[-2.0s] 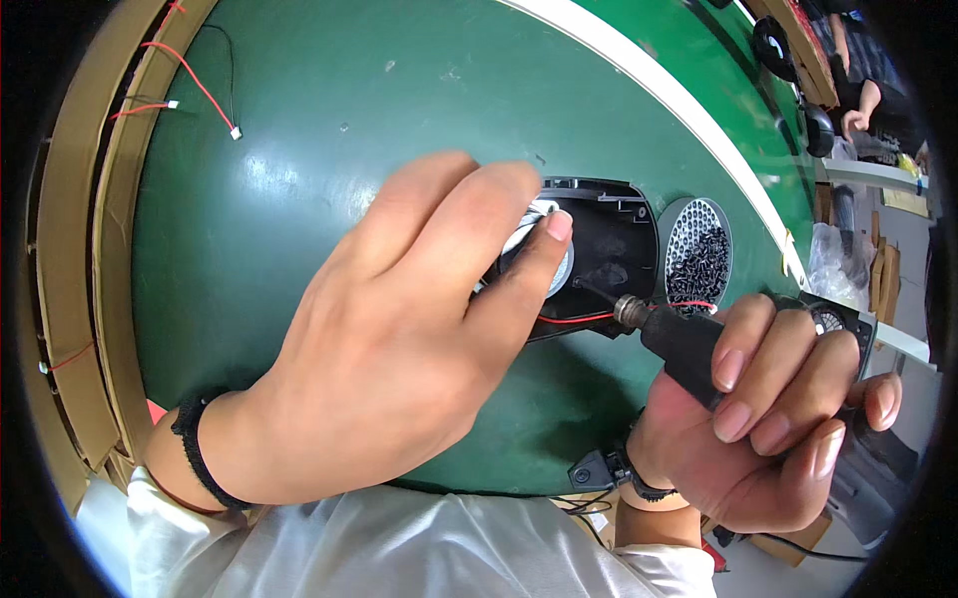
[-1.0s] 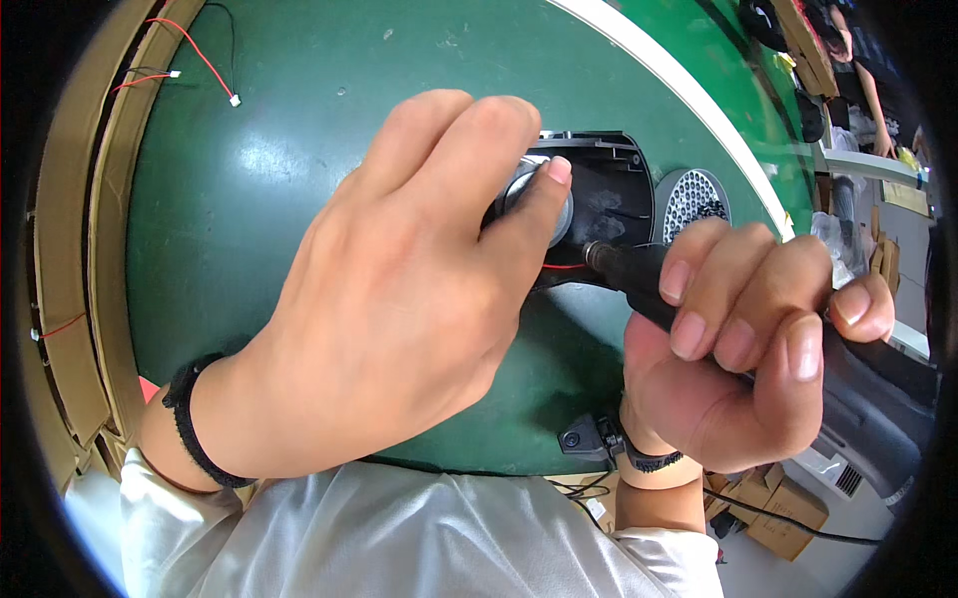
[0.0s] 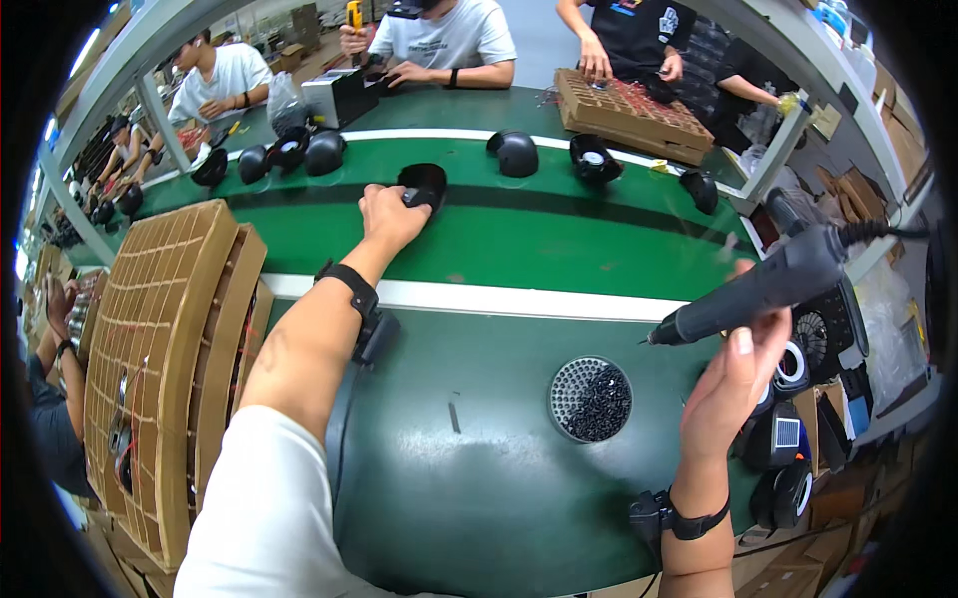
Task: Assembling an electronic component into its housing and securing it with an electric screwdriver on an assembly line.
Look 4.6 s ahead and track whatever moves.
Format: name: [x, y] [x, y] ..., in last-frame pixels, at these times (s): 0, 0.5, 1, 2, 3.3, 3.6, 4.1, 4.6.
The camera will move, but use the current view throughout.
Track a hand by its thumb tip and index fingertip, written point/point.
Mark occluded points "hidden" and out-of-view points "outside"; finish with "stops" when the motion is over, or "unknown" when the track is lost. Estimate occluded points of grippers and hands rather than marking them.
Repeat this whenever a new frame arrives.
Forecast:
black plastic housing with speaker: [419, 188] [384, 188] [384, 188] [384, 188] hidden hidden hidden hidden
black plastic housing with speaker: [594, 160] [594, 160] [590, 162] [461, 440] [455, 436] stops
dark gray electric screwdriver: [756, 290] [774, 346] [774, 346] [774, 346] [643, 365] [640, 362] [630, 367] [663, 383]
left hand: [423, 210]/[402, 193] [426, 259]/[405, 217] [413, 405]/[413, 378] [456, 462]/[457, 419] [439, 465]/[441, 420] stops
right hand: [739, 331]/[767, 275] [542, 188]/[568, 172] [595, 182]/[607, 171] [514, 486]/[513, 458] [629, 333]/[655, 298] [630, 334]/[656, 297] [621, 338]/[641, 310] [670, 348]/[693, 302]

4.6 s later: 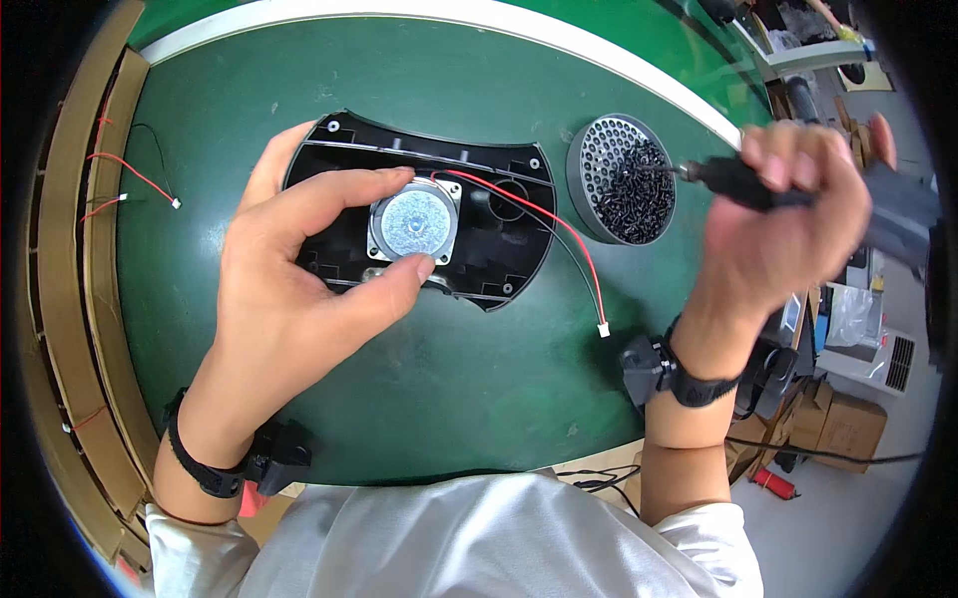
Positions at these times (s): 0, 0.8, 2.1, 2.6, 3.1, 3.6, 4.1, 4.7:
black plastic housing with speaker: [419, 212] [437, 199] [439, 204] [456, 199] [444, 203] [455, 201] [460, 198] [455, 208]
dark gray electric screwdriver: [846, 202] [716, 321] [674, 345] [745, 333] [684, 330] [706, 317] [710, 307] [761, 295]
left hand: [388, 269]/[395, 184] [421, 255]/[421, 172] [444, 250]/[445, 174] [450, 240]/[452, 165] [461, 258]/[452, 167] [440, 246]/[436, 172] [447, 246]/[445, 176] [448, 247]/[437, 176]
right hand: [837, 156]/[858, 118] [785, 309]/[870, 193] [711, 260]/[789, 149] [821, 307]/[752, 355] [763, 262]/[745, 189] [771, 251]/[766, 184] [770, 251]/[773, 191] [855, 256]/[801, 311]

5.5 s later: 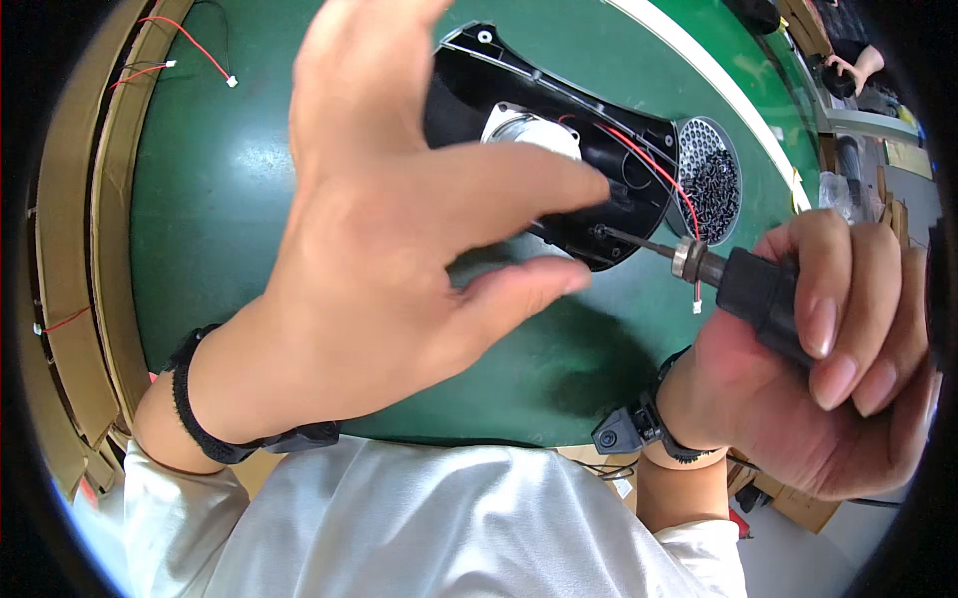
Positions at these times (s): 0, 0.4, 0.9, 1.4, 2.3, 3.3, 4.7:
black plastic housing with speaker: [546, 142] [546, 142] [546, 142] hidden hidden [535, 124] [546, 154]
dark gray electric screwdriver: [868, 351] [868, 341] [868, 326] [838, 281] [831, 269] [896, 219] [875, 345]
left hand: [532, 230]/[589, 128] [551, 235]/[621, 137] [505, 214]/[578, 113] unknown

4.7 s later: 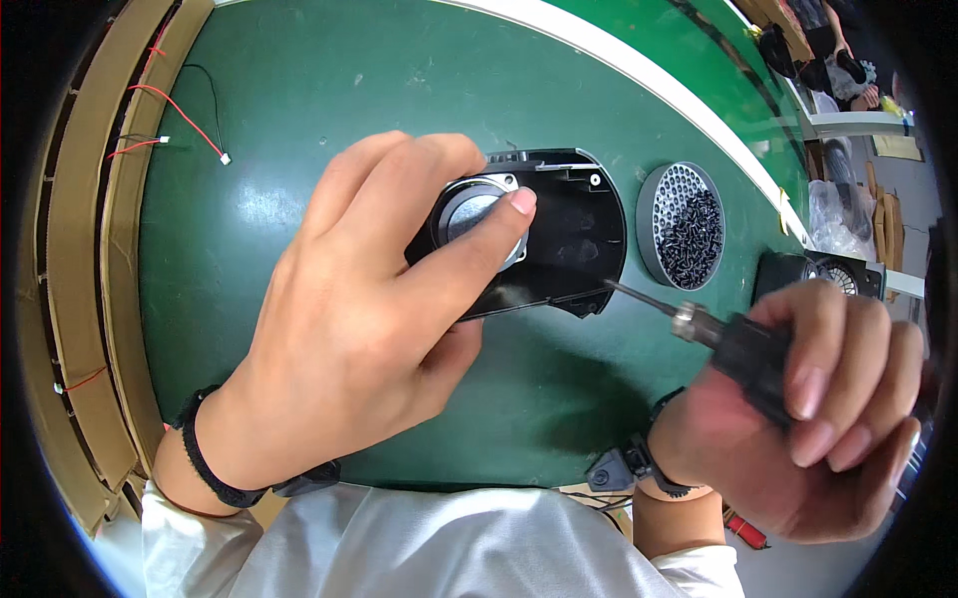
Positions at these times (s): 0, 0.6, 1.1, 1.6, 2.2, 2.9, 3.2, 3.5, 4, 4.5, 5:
black plastic housing with speaker: [516, 235] [522, 245] [525, 247] [531, 243] [542, 246] [558, 233] [479, 192] [537, 235] [538, 238] stops
dark gray electric screwdriver: [846, 404] [808, 371] [777, 354] [759, 372] [760, 379] [771, 364] [681, 304] [748, 375] [760, 377] [748, 394] [730, 395]
left hand: [428, 313]/[528, 210] [432, 310]/[536, 207] [439, 310]/[535, 212] [477, 325]/[567, 206] [489, 310]/[587, 217] [479, 303]/[578, 204] [397, 288]/[489, 166] [454, 314]/[551, 204] [458, 311]/[556, 200] [469, 306]/[554, 215] [471, 318]/[549, 226]
right hand: [898, 444]/[861, 453] [853, 386]/[912, 282] [790, 347]/[866, 223] [759, 334]/[841, 258] [751, 340]/[841, 258] [760, 364]/[864, 282] [690, 349]/[857, 164] [758, 373]/[846, 285] [776, 370]/[858, 276] [771, 387]/[871, 296] [727, 351]/[808, 302]

